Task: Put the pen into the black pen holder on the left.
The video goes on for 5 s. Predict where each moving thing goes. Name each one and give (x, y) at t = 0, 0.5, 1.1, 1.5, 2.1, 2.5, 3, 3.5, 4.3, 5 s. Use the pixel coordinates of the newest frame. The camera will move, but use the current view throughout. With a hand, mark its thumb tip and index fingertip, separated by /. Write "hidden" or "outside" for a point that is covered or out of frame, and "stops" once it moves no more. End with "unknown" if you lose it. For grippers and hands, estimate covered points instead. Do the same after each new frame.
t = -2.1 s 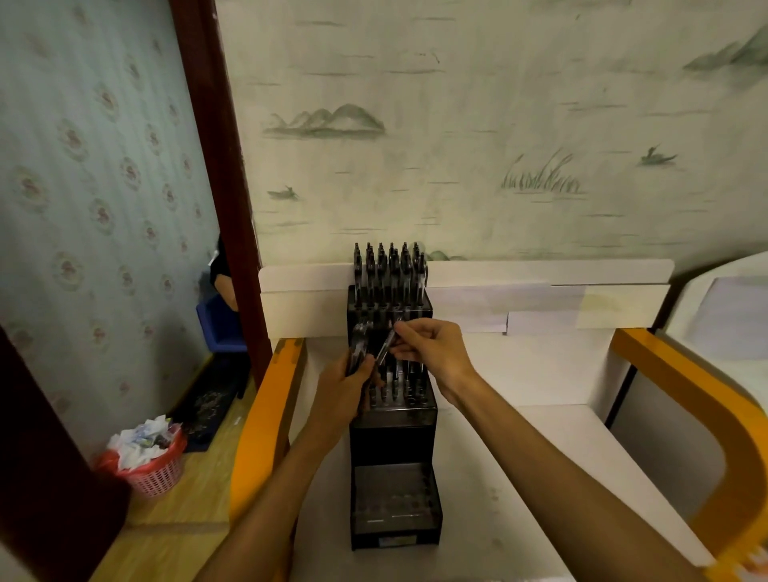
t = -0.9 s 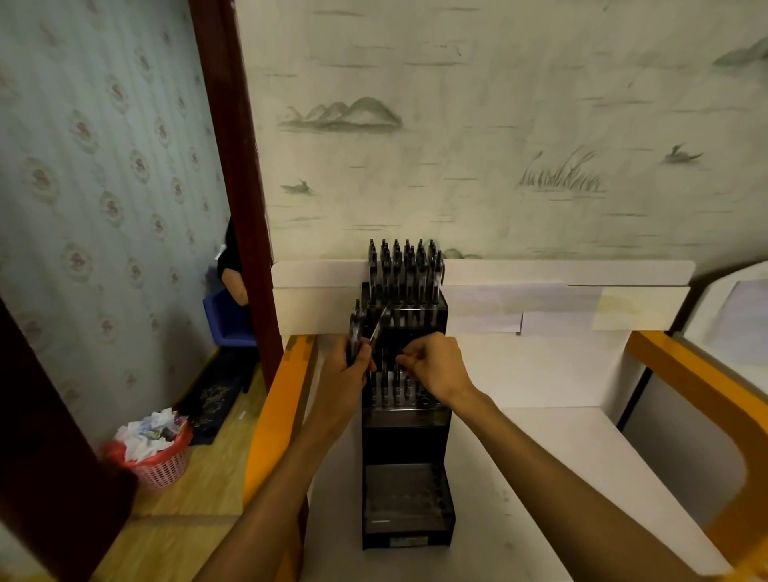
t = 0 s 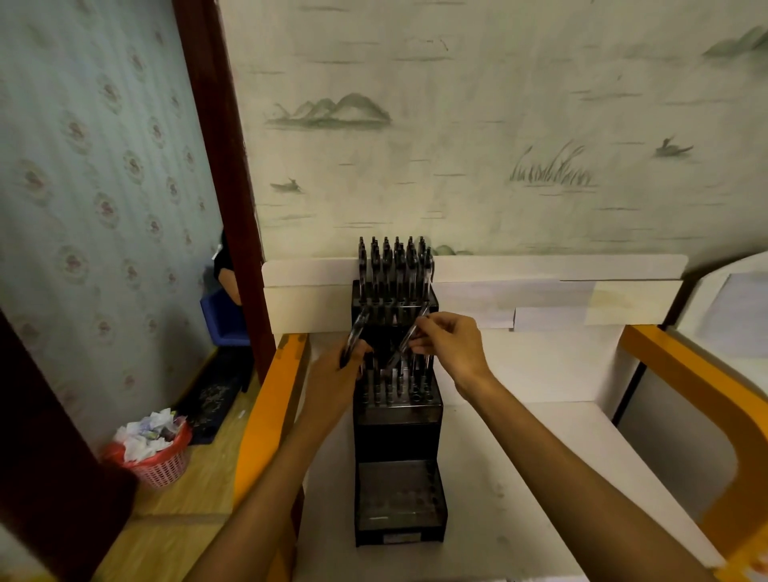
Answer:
bunch of black pens: (355, 335) (356, 332) (362, 329) (382, 337) (382, 339) (372, 337) (372, 339) (380, 343) hidden hidden
black pen: (408, 335) (411, 351) (406, 374) hidden hidden hidden hidden hidden hidden hidden
black pen: hidden hidden hidden hidden (422, 332) (422, 353) (418, 359) (416, 379) hidden hidden
black pen: hidden hidden hidden hidden hidden hidden hidden hidden (438, 336) (427, 376)
left hand: (361, 341)/(370, 350) (357, 342)/(361, 346) (359, 341)/(372, 343) (382, 351)/(383, 352) (383, 346)/(386, 350) (372, 343)/(372, 347) (373, 345)/(373, 345) (380, 350)/(380, 349) (394, 357)/(389, 344) (383, 361)/(378, 348)
right hand: (420, 319)/(413, 327) (409, 329)/(408, 338) (401, 354)/(408, 371) (414, 342)/(408, 343) (438, 315)/(433, 319) (424, 327)/(422, 330) (417, 330)/(421, 347) (412, 360)/(426, 379) (444, 325)/(442, 334) (427, 358)/(432, 368)

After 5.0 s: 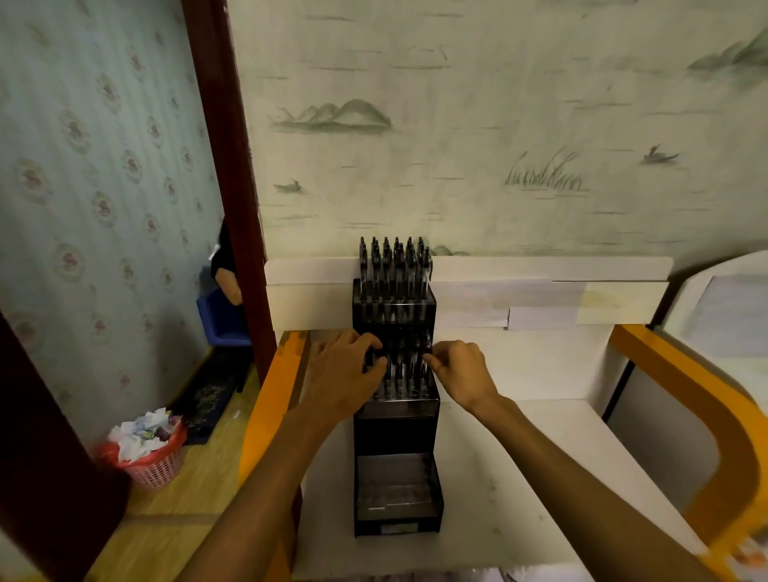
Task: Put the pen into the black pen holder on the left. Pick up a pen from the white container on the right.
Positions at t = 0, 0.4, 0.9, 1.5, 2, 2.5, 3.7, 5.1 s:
left hand: (383, 356)/(378, 344) (431, 367)/(428, 350) (665, 440)/(660, 414) outside outside outside outside outside
right hand: (425, 354)/(430, 364) (461, 374)/(464, 361) (709, 461)/(700, 438) outside outside outside outside outside

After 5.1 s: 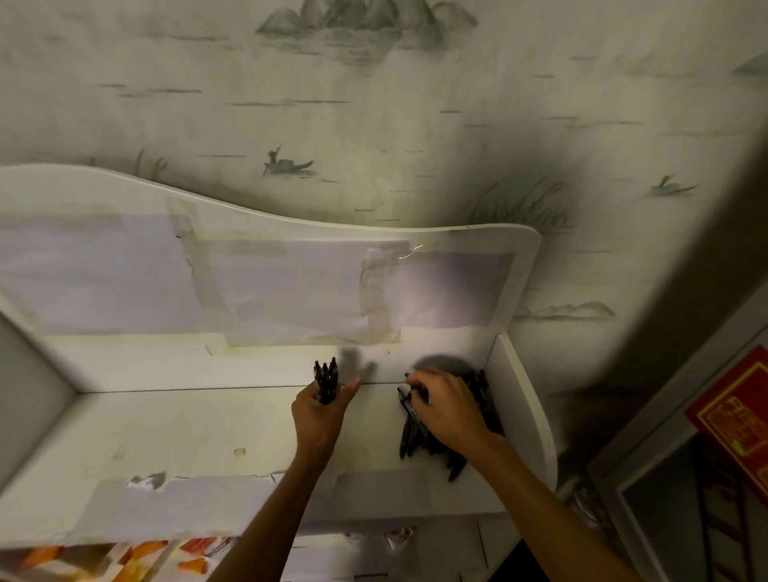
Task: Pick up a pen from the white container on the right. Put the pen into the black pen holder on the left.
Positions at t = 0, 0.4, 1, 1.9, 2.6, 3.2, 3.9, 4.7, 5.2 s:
bunch of black pens: (325, 380) (314, 391) (304, 389) (172, 374) outside outside outside outside outside
left hand: (356, 381)/(340, 405) (338, 386)/(327, 410) (326, 394)/(332, 402) (183, 407)/(178, 413) outside outside outside outside outside
right hand: (411, 386)/(407, 379) (412, 391)/(407, 384) (413, 390)/(407, 378) (250, 385)/(245, 371) outside outside outside outside outside

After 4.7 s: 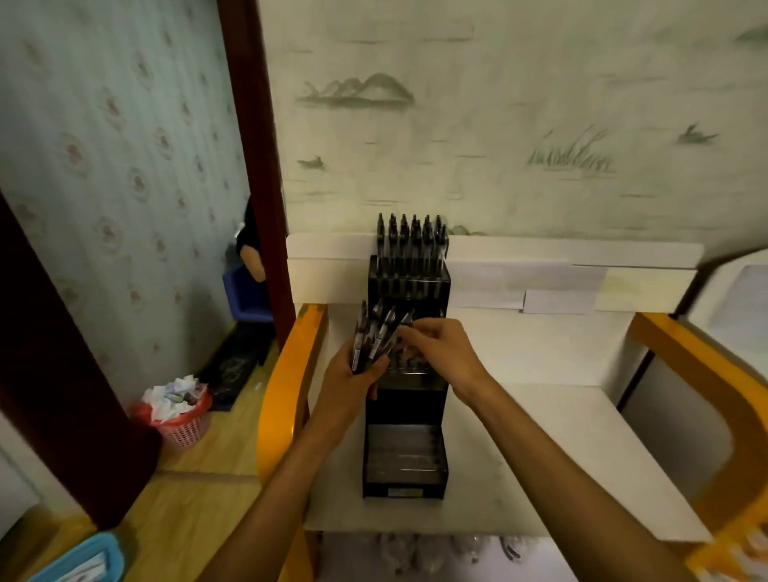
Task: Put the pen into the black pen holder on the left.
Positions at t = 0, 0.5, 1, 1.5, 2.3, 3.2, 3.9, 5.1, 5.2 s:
bunch of black pens: (372, 337) (332, 319) (339, 317) (354, 319) (342, 317) (351, 312) (366, 318) (351, 319) (355, 319)
black pen: (394, 337) (396, 321) (376, 333) (379, 356) hidden hidden hidden hidden hidden
black pen: hidden hidden hidden hidden (404, 317) (391, 329) (397, 347) hidden hidden
left hand: (382, 355)/(379, 342) (339, 332)/(335, 331) (350, 333)/(351, 339) (357, 337)/(370, 340) (346, 330)/(358, 332) (354, 325)/(366, 324) (371, 333)/(377, 330) (358, 328)/(369, 324) (360, 328)/(371, 324)
right hand: (400, 327)/(395, 333) (399, 309)/(404, 330) (375, 309)/(388, 331) (376, 337)/(391, 355) (411, 292)/(414, 299) (389, 312)/(393, 322) (397, 326)/(397, 335) (409, 312)/(416, 333) (405, 312)/(412, 333)

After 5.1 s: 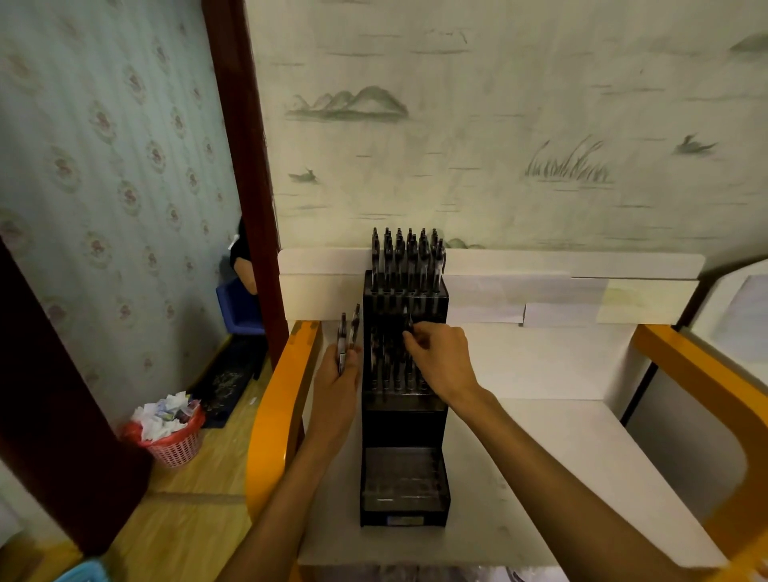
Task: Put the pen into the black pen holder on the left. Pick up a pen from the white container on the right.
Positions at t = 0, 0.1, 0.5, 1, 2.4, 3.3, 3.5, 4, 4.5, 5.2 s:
bunch of black pens: (346, 340) (349, 340) (358, 341) (376, 354) (372, 335) hidden hidden hidden hidden hidden
black pen: (407, 337) (404, 338) (400, 369) hidden hidden hidden hidden hidden hidden hidden
black pen: hidden hidden hidden (398, 345) (417, 358) hidden hidden hidden hidden hidden
black pen: hidden hidden hidden hidden hidden (402, 353) (426, 344) (429, 349) (424, 366) hidden
left hand: (352, 349)/(364, 344) (354, 349)/(367, 344) (357, 351)/(373, 346) (387, 360)/(395, 353) (368, 346)/(379, 358) (401, 360)/(400, 358) (393, 361)/(390, 356) (385, 365)/(380, 356) (388, 373)/(385, 358) (630, 445)/(623, 418)
right hand: (406, 331)/(413, 352) (402, 331)/(410, 352) (399, 350)/(408, 367) (407, 330)/(403, 339) (413, 340)/(423, 360) (419, 330)/(416, 334) (436, 321)/(436, 327) (429, 325)/(429, 329) (423, 351)/(428, 348) (683, 459)/(675, 436)

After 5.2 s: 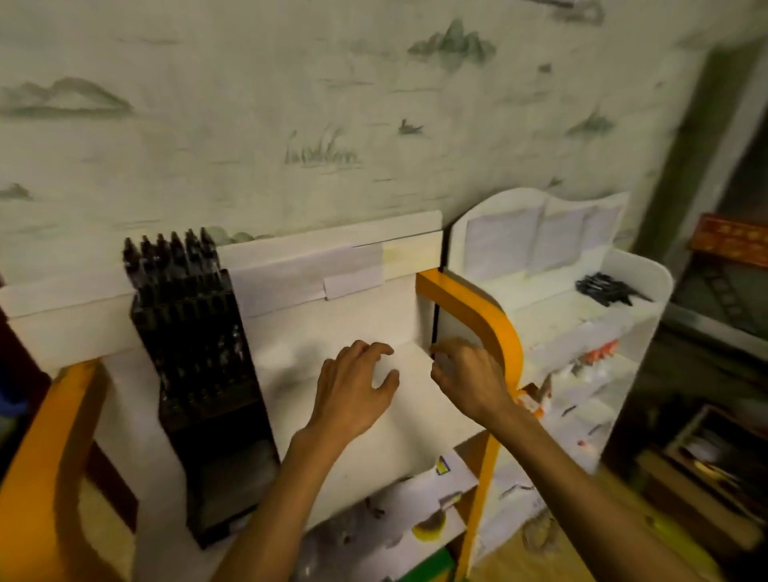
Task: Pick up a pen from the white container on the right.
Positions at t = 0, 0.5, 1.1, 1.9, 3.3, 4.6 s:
bunch of black pens: hidden hidden hidden hidden (589, 289) (567, 284)
left hand: (396, 368)/(392, 349) (604, 351)/(595, 334) (651, 316)/(639, 306) (624, 277)/(612, 273) (596, 288)/(585, 297) (574, 285)/(577, 289)
right hand: (433, 363)/(429, 349) (644, 367)/(633, 350) (679, 321)/(669, 308) (642, 278)/(635, 275) (621, 272)/(610, 268) (598, 277)/(589, 273)

